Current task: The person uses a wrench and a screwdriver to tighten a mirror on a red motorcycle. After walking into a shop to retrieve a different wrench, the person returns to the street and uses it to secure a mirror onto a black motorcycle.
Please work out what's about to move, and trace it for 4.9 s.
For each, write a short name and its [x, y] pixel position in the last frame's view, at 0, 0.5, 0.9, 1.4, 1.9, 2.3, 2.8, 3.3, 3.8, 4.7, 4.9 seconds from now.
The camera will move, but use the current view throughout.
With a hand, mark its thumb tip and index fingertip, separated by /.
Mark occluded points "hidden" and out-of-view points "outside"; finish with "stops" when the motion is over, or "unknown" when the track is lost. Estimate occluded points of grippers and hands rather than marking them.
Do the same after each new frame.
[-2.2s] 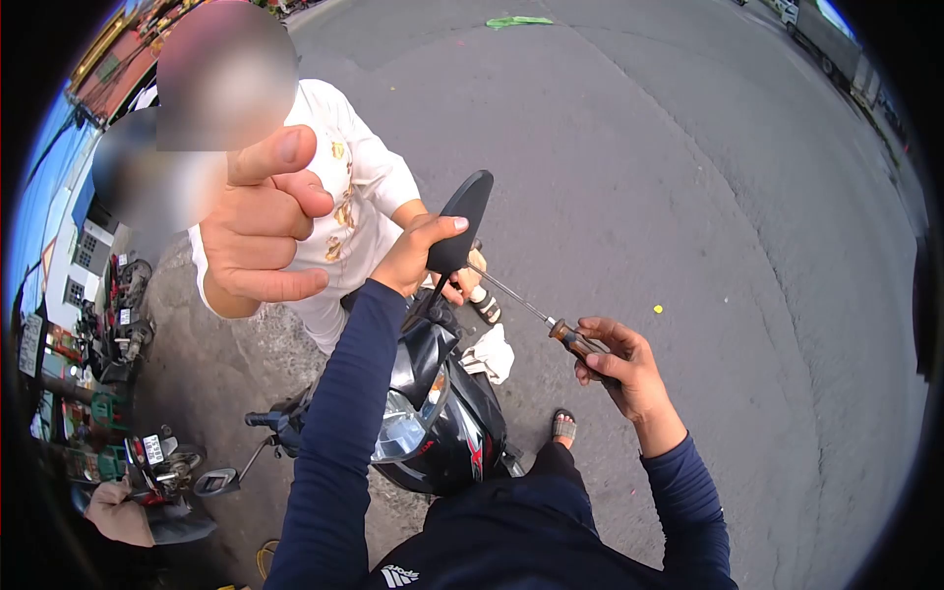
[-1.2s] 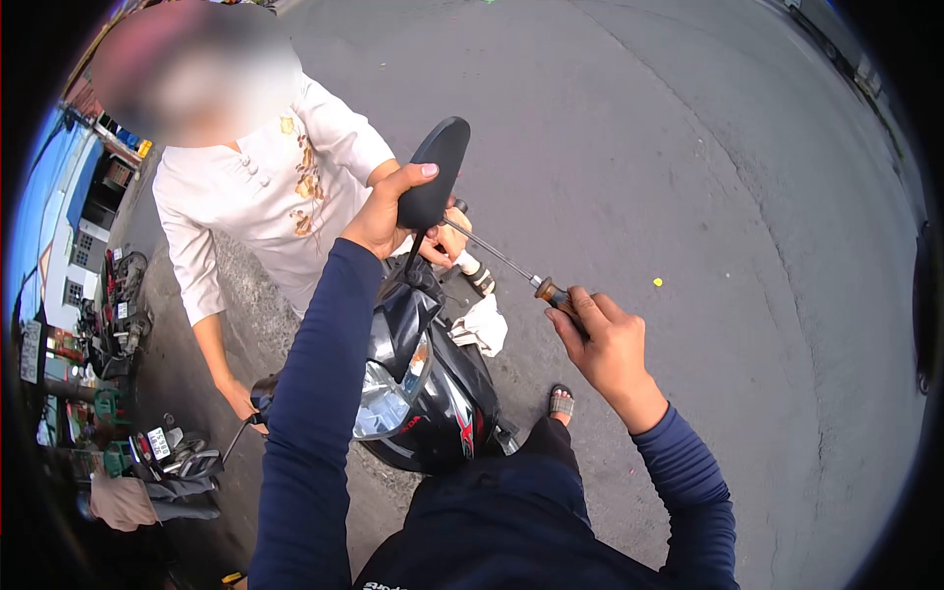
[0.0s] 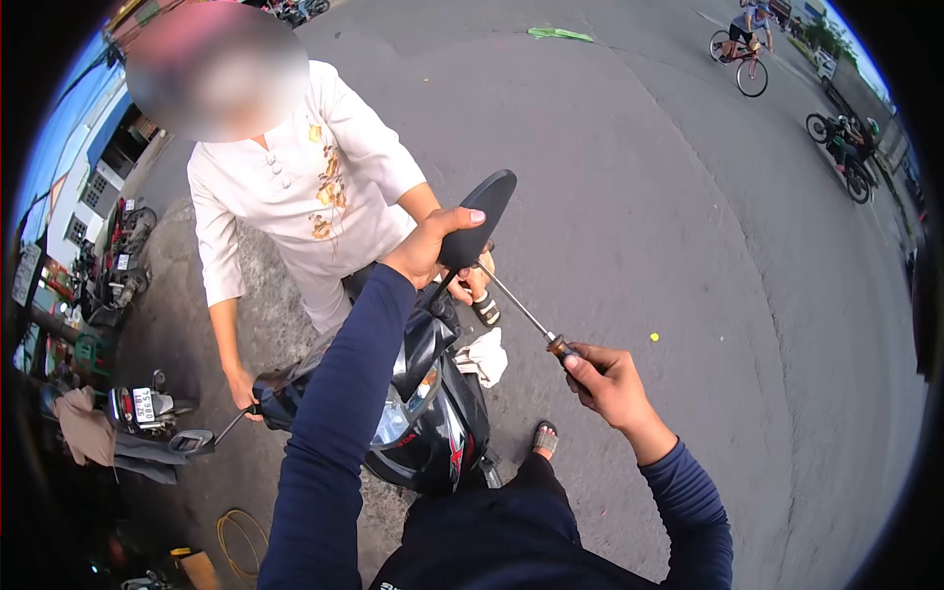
screwdriver with brown and black handle: [544, 332] [550, 334] [545, 341] [581, 387] [549, 354] [553, 356] [553, 341] [550, 334] [549, 336] [584, 429] [588, 418]
left hand: [479, 209]/[484, 233] [476, 214]/[478, 235] [470, 221]/[486, 237] [474, 217]/[498, 232] [473, 218]/[499, 226] [478, 225]/[501, 228] [475, 219]/[495, 233] [475, 226]/[489, 245] [481, 220]/[471, 245] [476, 223]/[480, 249] [488, 231]/[485, 252]
right hand: [566, 363]/[560, 360] [566, 371]/[572, 341] [570, 368]/[556, 358] [578, 438]/[588, 406] [575, 406]/[581, 371] [577, 408]/[578, 373] [574, 380]/[575, 354] [568, 376]/[569, 358] [566, 365]/[571, 339] [593, 446]/[585, 447] [595, 434]/[589, 439]

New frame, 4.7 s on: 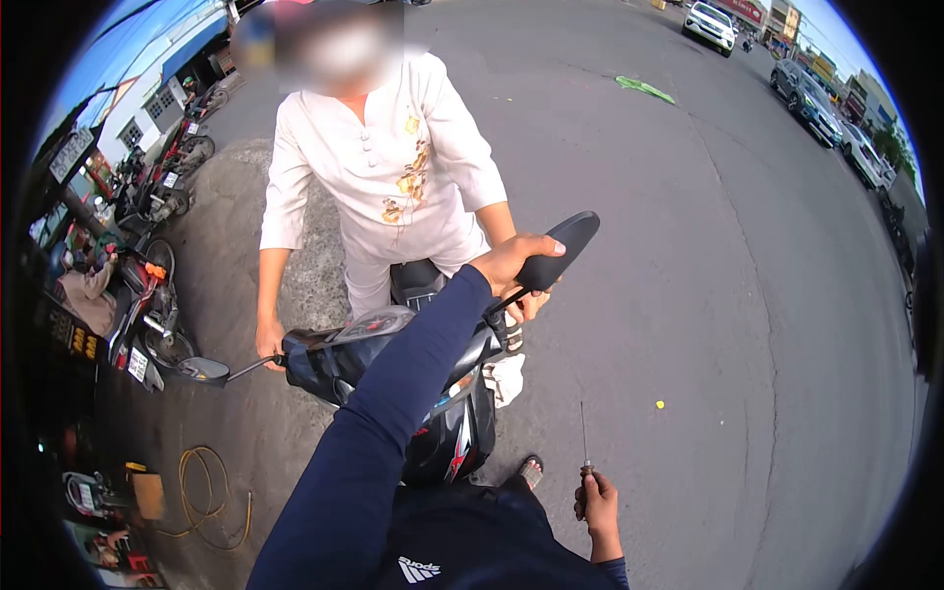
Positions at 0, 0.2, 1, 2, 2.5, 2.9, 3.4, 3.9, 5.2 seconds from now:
screwdriver with brown and black handle: [586, 459] [590, 451] [530, 479] [365, 549] [209, 483] [165, 451] [141, 430] [108, 428] [108, 465]
black oval rear-view mirror: [204, 369] [204, 369] [218, 370] [240, 368] hidden hidden hidden hidden hidden
black oval rear-view mirror: [559, 251] [576, 252] [606, 240] stops
left hand: [559, 247]/[553, 270] [569, 256]/[557, 273] [218, 377]/[215, 354] [232, 356]/[237, 342] [209, 493]/[213, 486] unknown
right hand: [589, 476]/[581, 476] [593, 467]/[586, 471] [521, 491]/[518, 499] [355, 563]/[362, 560] [281, 461]/[291, 461] unknown

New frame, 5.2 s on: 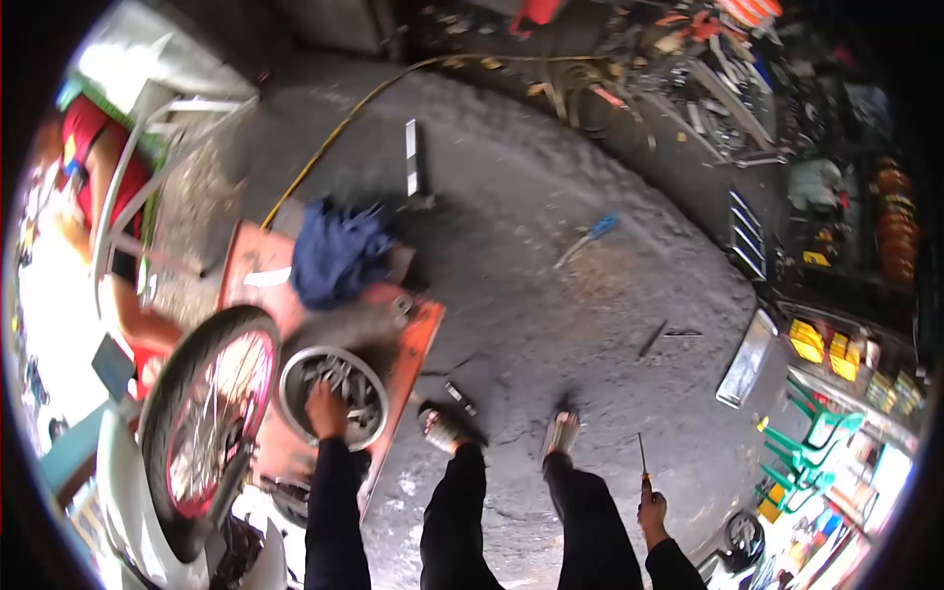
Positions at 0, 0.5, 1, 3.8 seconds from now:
screwdriver with brown and black handle: [645, 475] [751, 102] hidden hidden
left hand: [336, 395]/[330, 384] [490, 413]/[487, 422] [673, 534]/[670, 533] unknown
right hand: [645, 486]/[644, 501] [747, 115]/[747, 121] [732, 299]/[728, 280] unknown

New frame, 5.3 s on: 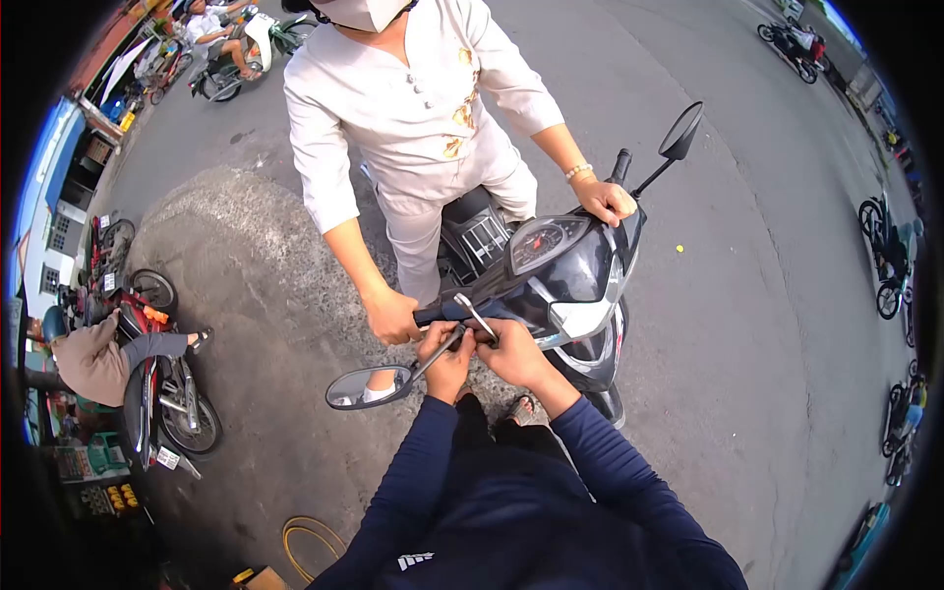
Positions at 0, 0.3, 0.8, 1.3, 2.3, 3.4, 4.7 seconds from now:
silver combination wrench: [478, 319] [475, 318] [482, 324] [479, 331] [498, 362] [462, 396] [479, 386]
left hand: [470, 329]/[458, 330] [470, 337]/[461, 329] [425, 360]/[443, 338] [452, 344]/[465, 329] [474, 355]/[454, 358] [473, 347]/[452, 354] [452, 337]/[472, 328]
right hand: [481, 344]/[472, 323] [480, 339]/[468, 326] [466, 351]/[472, 323] [463, 343]/[472, 327] [477, 351]/[482, 364] [442, 400]/[431, 405] [445, 391]/[470, 376]

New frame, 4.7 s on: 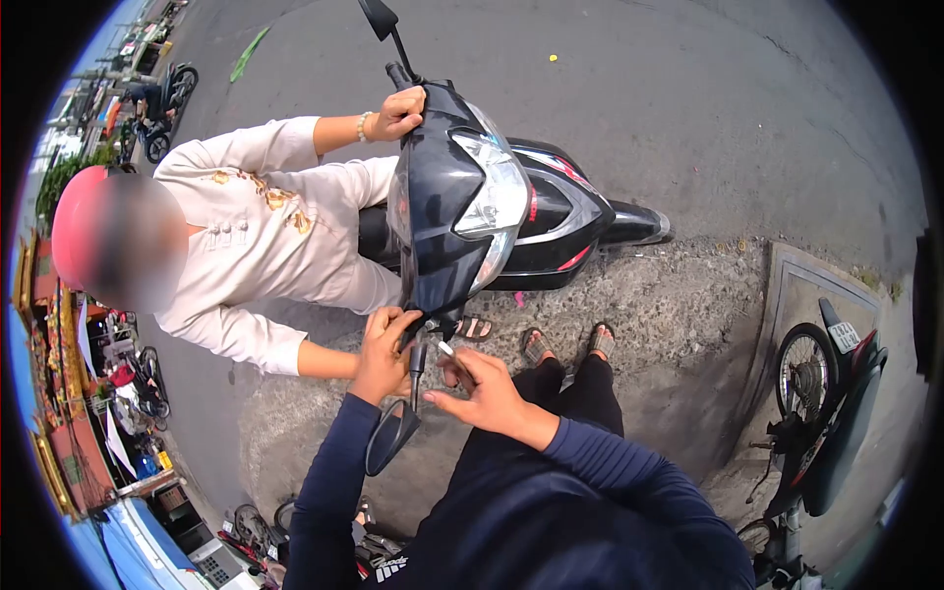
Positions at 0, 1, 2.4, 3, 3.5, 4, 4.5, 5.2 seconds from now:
silver combination wrench: [454, 363] hidden [405, 410] [404, 404] [478, 374] [563, 336] [566, 263] [517, 246]
black oval rear-view mirror: [391, 437] [390, 447] [390, 443] [391, 443] [395, 443] [507, 360] [492, 310] [449, 449]
left hand: [415, 345]/[416, 322] [432, 336]/[413, 326] [461, 342]/[433, 331] [432, 332]/[404, 319] [417, 335]/[387, 323] [478, 340]/[469, 309] [495, 316]/[470, 301] [514, 371]/[483, 351]
right hand: [432, 397]/[439, 364] [402, 459]/[399, 409] [411, 452]/[407, 401] [412, 453]/[409, 404] [414, 448]/[408, 399] [536, 340]/[531, 345] [552, 276]/[544, 290] [505, 252]/[496, 264]

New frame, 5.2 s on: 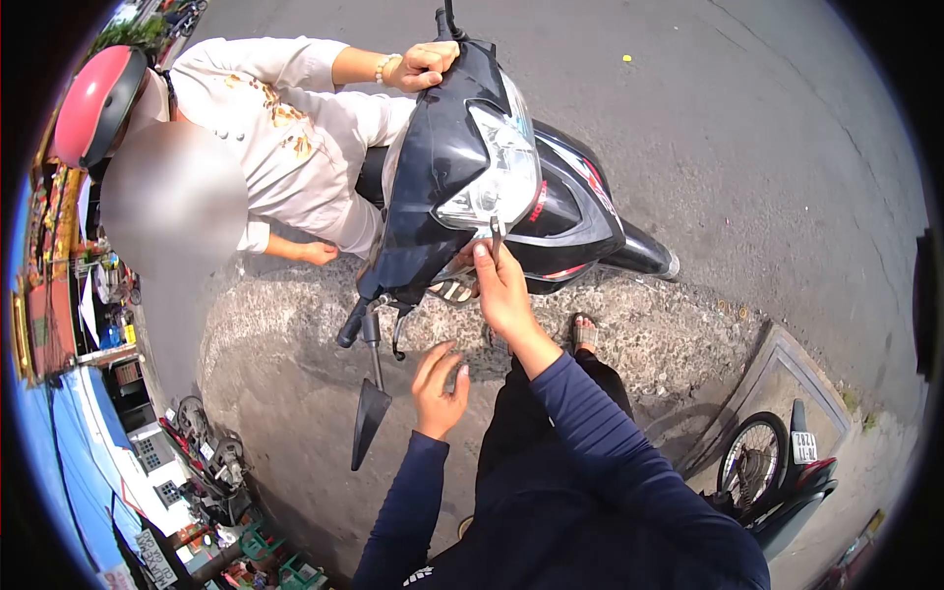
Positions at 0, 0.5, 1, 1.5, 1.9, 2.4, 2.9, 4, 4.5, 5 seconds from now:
silver combination wrench: [496, 245] [493, 241] [491, 238] [316, 421] [306, 397] [304, 396] [394, 336] [376, 337] [373, 342] [382, 335]
black oval rear-view mirror: [369, 422] [276, 347] [368, 420] [285, 386] [284, 376] [283, 377] [313, 372] [309, 395] [303, 389] [305, 374]
left hand: [454, 370]/[427, 340] [306, 312]/[323, 318] [371, 337]/[378, 310] [345, 330]/[365, 315] [390, 305]/[375, 295] [397, 312]/[376, 299] [377, 326]/[374, 318] [348, 341]/[372, 343] [358, 336]/[362, 345] [365, 324]/[370, 332]
right hand: [479, 247]/[466, 256] [476, 245]/[466, 256] [470, 244]/[469, 256] [320, 414]/[287, 377] [298, 401]/[298, 393] [301, 399]/[300, 391] [372, 354]/[384, 348] [374, 319]/[361, 328] [381, 318]/[364, 334] [382, 309]/[372, 330]

